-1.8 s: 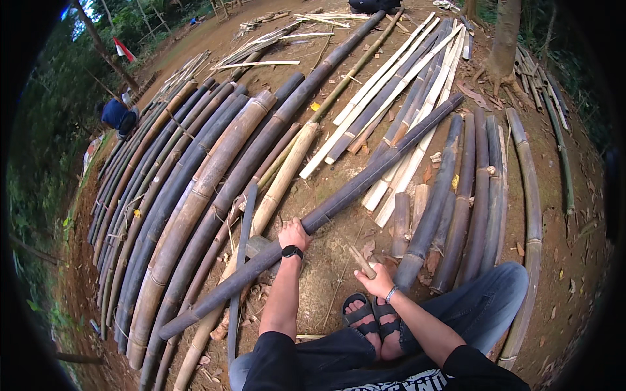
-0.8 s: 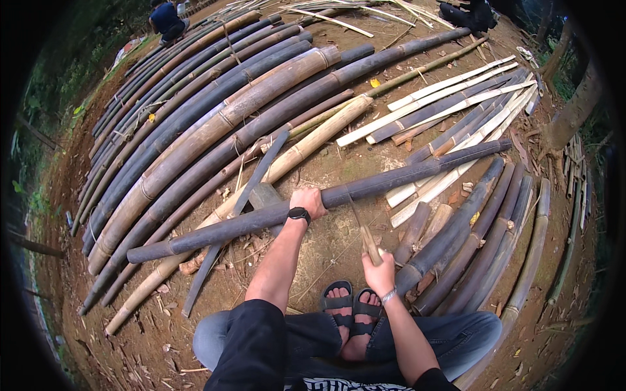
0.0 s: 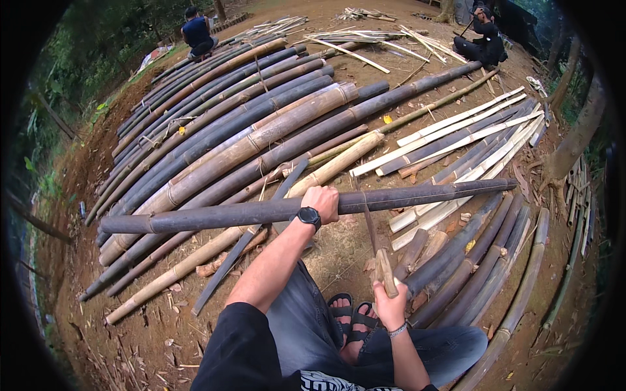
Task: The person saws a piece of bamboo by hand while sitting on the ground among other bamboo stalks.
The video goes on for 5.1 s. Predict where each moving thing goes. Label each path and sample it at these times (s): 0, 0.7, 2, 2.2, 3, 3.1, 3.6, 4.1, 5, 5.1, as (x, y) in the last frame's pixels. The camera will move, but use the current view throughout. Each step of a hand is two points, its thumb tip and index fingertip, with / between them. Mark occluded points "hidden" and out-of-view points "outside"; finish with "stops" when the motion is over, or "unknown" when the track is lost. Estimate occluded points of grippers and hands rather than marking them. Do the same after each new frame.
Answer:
long dark bamboo pole: (342, 203) (344, 191) (354, 195) (356, 194) (351, 192) (345, 201) (308, 213) (293, 217) (330, 220) (329, 220)
hand saw with wooden handle: (376, 246) (377, 241) (379, 207) (384, 228) (380, 220) (375, 227) (333, 244) (314, 254) (355, 245) (355, 244)
left hand: (331, 208)/(326, 200) (330, 196)/(326, 190) (343, 206)/(339, 198) (341, 203)/(336, 195) (338, 197)/(335, 189) (333, 210)/(327, 199) (295, 226)/(287, 212) (273, 232)/(264, 220) (322, 235)/(313, 220) (324, 238)/(314, 218)
right hand: (374, 277)/(376, 283) (383, 276)/(382, 282) (385, 250)/(388, 256) (385, 264)/(385, 269) (384, 255)/(384, 261) (377, 259)/(378, 265) (335, 284)/(339, 290) (321, 293)/(328, 300) (357, 268)/(362, 273) (359, 269)/(364, 274)

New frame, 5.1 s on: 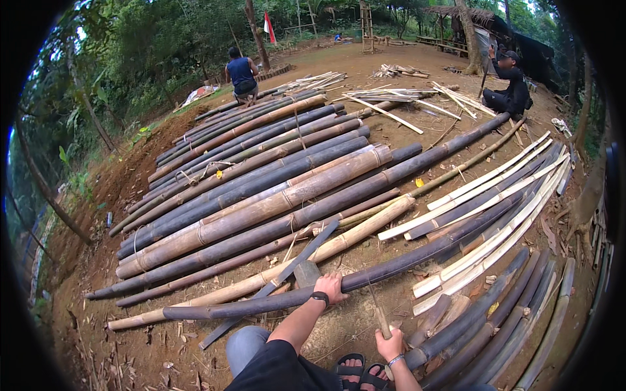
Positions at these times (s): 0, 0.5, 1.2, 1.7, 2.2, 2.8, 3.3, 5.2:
long dark bamboo pole: (354, 281) (338, 287) (353, 284) (364, 276) (361, 278) (365, 281) (372, 287) (386, 270)
hand saw with wooden handle: (377, 306) (377, 301) (378, 303) (373, 293) (378, 310) (377, 302) (377, 309) (372, 305)
left hand: (347, 297)/(339, 277) (260, 280)/(246, 262) (328, 304)/(320, 278) (352, 286)/(347, 279) (350, 283)/(348, 277) (356, 288)/(353, 282) (355, 292)/(354, 285) (242, 288)/(237, 283)
right hand: (377, 330)/(382, 335) (377, 332)/(387, 332) (381, 337)/(386, 338) (373, 316)/(379, 317) (383, 334)/(387, 337) (378, 328)/(383, 333) (370, 336)/(375, 342) (372, 328)/(376, 332)

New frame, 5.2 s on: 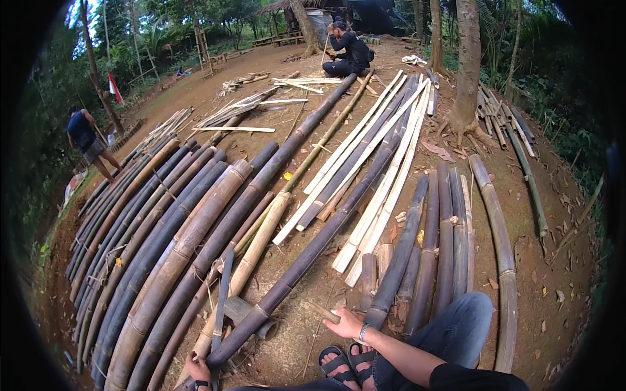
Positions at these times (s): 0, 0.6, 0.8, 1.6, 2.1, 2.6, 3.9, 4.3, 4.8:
long dark bamboo pole: (301, 266) (287, 279) (283, 283) (289, 281) (288, 281) (287, 287) (292, 302) (296, 301) (294, 297)
hand saw with wooden handle: (305, 302) (305, 298) (302, 302) (311, 295) (319, 306) (303, 301) (317, 328) (299, 310) (308, 320)
left hand: (198, 354)/(191, 352) (276, 317)/(254, 292) (282, 299)/(272, 292) (282, 293)/(277, 291) (284, 294)/(276, 290) (281, 299)/(276, 295) (287, 321)/(272, 304) (282, 318)/(272, 311) (284, 316)/(273, 310)
right hand: (321, 320)/(328, 320) (317, 316)/(324, 317) (321, 319)/(328, 318) (333, 314)/(340, 316) (339, 324)/(346, 326) (323, 322)/(330, 322) (330, 357)/(336, 350) (304, 328)/(313, 324) (319, 339)/(326, 333)

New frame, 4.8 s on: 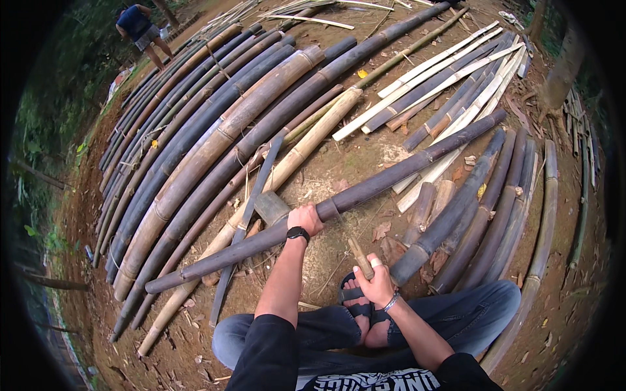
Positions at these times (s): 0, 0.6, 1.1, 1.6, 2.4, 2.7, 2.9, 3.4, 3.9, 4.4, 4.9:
long dark bamboo pole: (337, 204) (337, 196) (333, 190) (333, 182) (336, 178) (333, 182) (333, 180) (323, 182) (312, 194) (311, 198) (306, 202)
hand saw with wooden handle: (349, 238) (346, 231) (363, 207) (428, 213) (428, 212) (408, 221) (378, 225) (360, 207) (412, 167) (391, 171) (386, 170)
left hand: (320, 222)/(310, 213) (323, 217)/(308, 197) (320, 209)/(310, 189) (320, 203)/(306, 183) (320, 195)/(303, 185) (321, 203)/(306, 190) (324, 201)/(308, 186) (314, 200)/(300, 188) (306, 210)/(291, 193) (290, 224)/(270, 200) (273, 227)/(251, 217)
right hand: (355, 264)/(363, 259) (352, 261)/(361, 258) (378, 260)/(388, 258) (438, 270)/(443, 272) (435, 265)/(442, 268) (423, 274)/(430, 275) (398, 276)/(407, 276) (381, 252)/(390, 253) (412, 212)/(416, 214) (380, 199)/(387, 196) (378, 200)/(384, 197)

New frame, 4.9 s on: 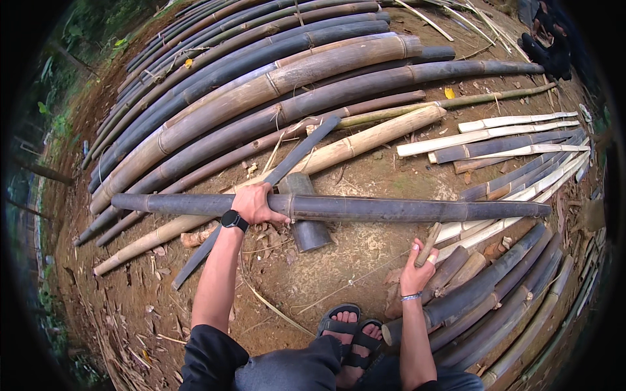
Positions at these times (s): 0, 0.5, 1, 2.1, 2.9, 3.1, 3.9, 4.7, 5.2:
long dark bamboo pole: (337, 208) (338, 203) (326, 203) (325, 214) stops
hand saw with wooden handle: (439, 219) (445, 198) (427, 200) (403, 176) (348, 242) (348, 239) (345, 244) stops
left hand: (287, 221)/(266, 196) (275, 219)/(257, 195) (270, 217)/(254, 211) (318, 231)/(304, 208) (317, 227)/(304, 211) (316, 228)/(304, 211) (319, 227)/(304, 211) (328, 207)/(312, 207) (327, 207)/(310, 206)
right hand: (415, 246)/(422, 245) (408, 232)/(420, 229) (403, 235)/(412, 232) (380, 218)/(391, 208) (354, 300)/(367, 302) (354, 298)/(367, 300) (349, 299)/(359, 302) (347, 302)/(357, 303) (344, 302)/(356, 304)

